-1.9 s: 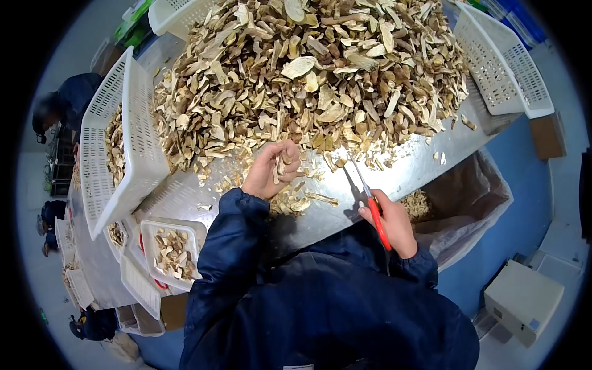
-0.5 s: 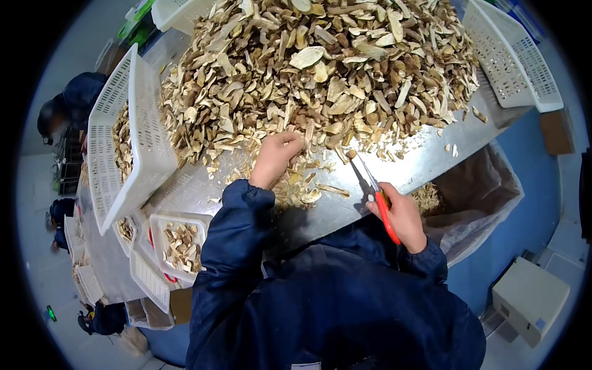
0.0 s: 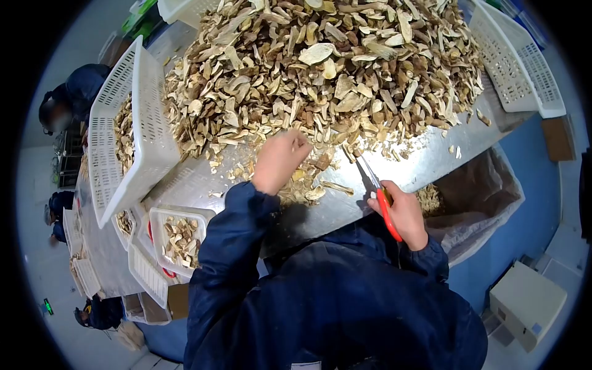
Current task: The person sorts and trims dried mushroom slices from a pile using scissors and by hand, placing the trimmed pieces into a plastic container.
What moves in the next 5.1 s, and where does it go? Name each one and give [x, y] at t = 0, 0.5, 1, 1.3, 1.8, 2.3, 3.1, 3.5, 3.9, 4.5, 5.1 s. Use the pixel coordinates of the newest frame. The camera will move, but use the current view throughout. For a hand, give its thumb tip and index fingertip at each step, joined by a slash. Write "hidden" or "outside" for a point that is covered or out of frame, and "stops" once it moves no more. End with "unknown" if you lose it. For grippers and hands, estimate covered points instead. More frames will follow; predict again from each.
red and yellow scissors: [379, 191] [380, 191] [368, 196] [350, 204] [316, 223] [318, 218] [348, 199] [342, 208] [342, 210] [356, 203] [398, 172]
handful of dried mushroom pieces: hidden [297, 120] [288, 163] [292, 186] [238, 194] [269, 161] [288, 171] [286, 178] [280, 185] [260, 213] [170, 245]
left hand: [309, 149]/[305, 143] [311, 128]/[306, 114] [293, 156]/[290, 149] [294, 172]/[300, 168] [223, 177]/[227, 175] [283, 158]/[285, 156] [306, 169]/[307, 164] [303, 177]/[303, 174] [296, 182]/[298, 178] [266, 188]/[273, 179] [164, 241]/[163, 238]
right hand: [370, 201]/[382, 185] [369, 202]/[382, 186] [352, 213]/[365, 184] [337, 223]/[347, 188] [326, 232]/[316, 211] [329, 225]/[323, 200] [335, 225]/[352, 180] [331, 230]/[344, 201] [332, 233]/[340, 190] [341, 219]/[350, 190] [386, 179]/[391, 165]

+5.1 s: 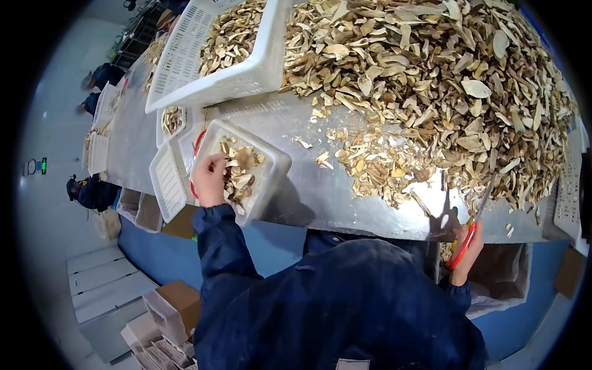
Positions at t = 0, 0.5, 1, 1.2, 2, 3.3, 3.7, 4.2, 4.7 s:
red and yellow scissors: [475, 222] [468, 215] [420, 233] [424, 231] [466, 236] [460, 231] stops
small pale mushroom slice: hidden hidden [398, 168] [414, 178] hidden hidden hidden hidden hidden
left hand: [218, 160]/[217, 156] [238, 182]/[237, 175] [394, 167]/[396, 161] [411, 179]/[412, 173] [427, 182]/[422, 171] [413, 138]/[412, 129] [421, 121]/[417, 128] [422, 148]/[421, 143] [412, 127]/[413, 128]
right hand: [464, 222]/[471, 213] [457, 216]/[466, 202] [400, 250]/[426, 211] [403, 248]/[430, 213] [453, 233]/[462, 224] [447, 232]/[460, 222] stops

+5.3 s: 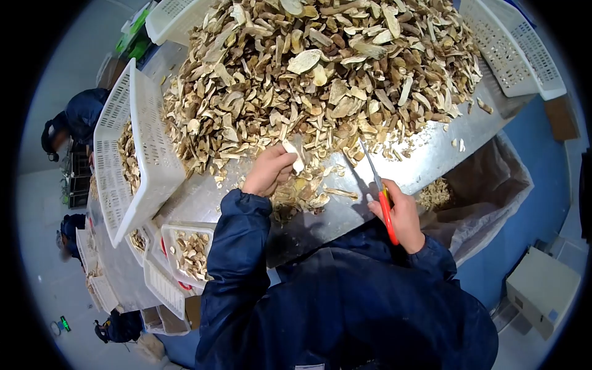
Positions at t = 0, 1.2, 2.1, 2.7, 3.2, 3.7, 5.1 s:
red and yellow scissors: [381, 191] [379, 191] [378, 192] [363, 208] [364, 239] [391, 254] [314, 209]
handful of dried mushroom pieces: [291, 157] [268, 155] [273, 148] [278, 186] [181, 288] hidden hidden
left hand: [294, 155]/[298, 156] [267, 146]/[275, 133] [287, 147]/[283, 148] [290, 171]/[294, 156] [185, 251]/[184, 247] [210, 255]/[209, 242] [238, 166]/[246, 155]
right hand: [367, 205]/[381, 183] [366, 206]/[379, 183] [366, 206]/[380, 184] [350, 231]/[362, 193] [351, 252]/[360, 221] [375, 264]/[390, 238] [321, 220]/[315, 193]

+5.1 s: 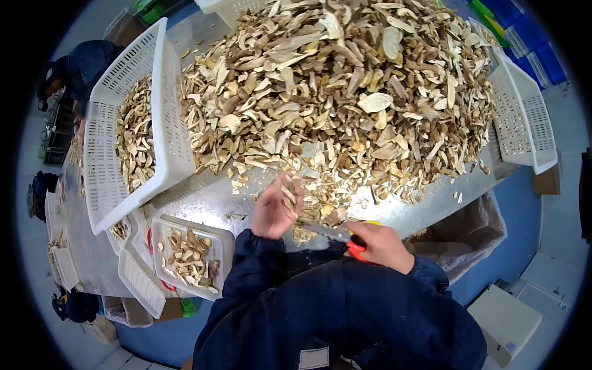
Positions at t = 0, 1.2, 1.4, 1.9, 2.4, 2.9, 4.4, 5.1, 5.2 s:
red and yellow scissors: [349, 239] [315, 243] stops
handful of dried mushroom pieces: [289, 195] [295, 230] [302, 229] [297, 214] [281, 226] [282, 224] [287, 218] [289, 228] [296, 229]
left hand: [281, 184]/[289, 174] [302, 209]/[309, 207] [310, 206]/[317, 194] [292, 199]/[294, 199] [277, 200]/[278, 213] [274, 201]/[284, 186] [306, 212]/[308, 206] [294, 209]/[298, 205] [300, 211]/[308, 202]
right hand: [348, 248]/[349, 223] [331, 154]/[336, 146] [326, 163]/[329, 158] [308, 207]/[310, 209] [322, 179]/[324, 179] [315, 185]/[314, 181] [313, 212]/[315, 212] [339, 167]/[343, 161] [335, 165]/[344, 161]

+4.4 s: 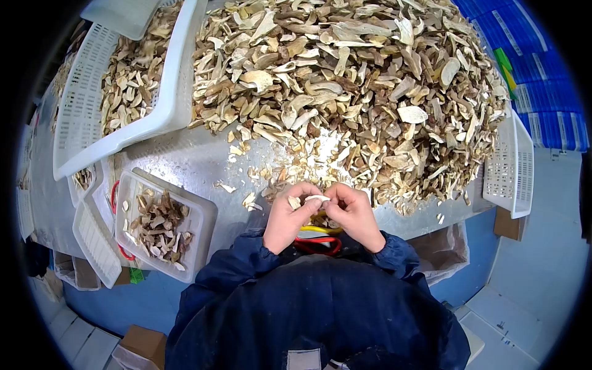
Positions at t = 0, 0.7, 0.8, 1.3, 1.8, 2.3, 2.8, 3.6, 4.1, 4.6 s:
handful of dried mushroom pieces: [295, 203] [293, 215] [300, 217] [300, 209] [301, 211] [298, 212] [295, 214] [288, 215] [280, 224] [276, 243]
left hand: [318, 201]/[321, 195] [304, 195]/[309, 192] [310, 198]/[320, 191] [301, 182]/[316, 176] [296, 181]/[316, 175] [288, 181]/[310, 177] [287, 180]/[310, 179] [284, 186]/[301, 180] [280, 197]/[292, 196] [271, 218]/[286, 220]
right hand: [324, 203]/[326, 203] [358, 163]/[362, 158] [352, 159]/[361, 158] [332, 191]/[332, 181] [337, 186]/[336, 180] [323, 194]/[327, 193] [329, 177]/[328, 172] [326, 185]/[323, 186] [311, 156]/[311, 151] [293, 157]/[292, 150]

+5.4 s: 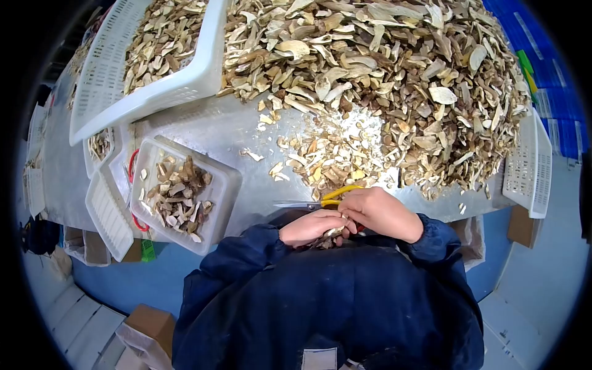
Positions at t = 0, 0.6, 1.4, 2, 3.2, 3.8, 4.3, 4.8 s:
handful of dried mushroom pieces: [330, 237] [185, 193] stops
handful of dried mushroom pieces: hidden hidden hidden [352, 193] [340, 192] [340, 191] [336, 191] [332, 196]
left hand: [345, 222]/[354, 231] [177, 189]/[173, 177] [353, 179]/[361, 185] [350, 171]/[367, 181] [339, 170]/[352, 173] [343, 169]/[360, 167] [336, 169]/[353, 167] [328, 168]/[345, 169]
right hand: [347, 214]/[344, 211] [357, 166]/[357, 160] [398, 160]/[404, 159] [395, 156]/[397, 152] [380, 137]/[384, 129] [378, 167]/[374, 160] [382, 146]/[383, 147] [377, 142]/[381, 141]

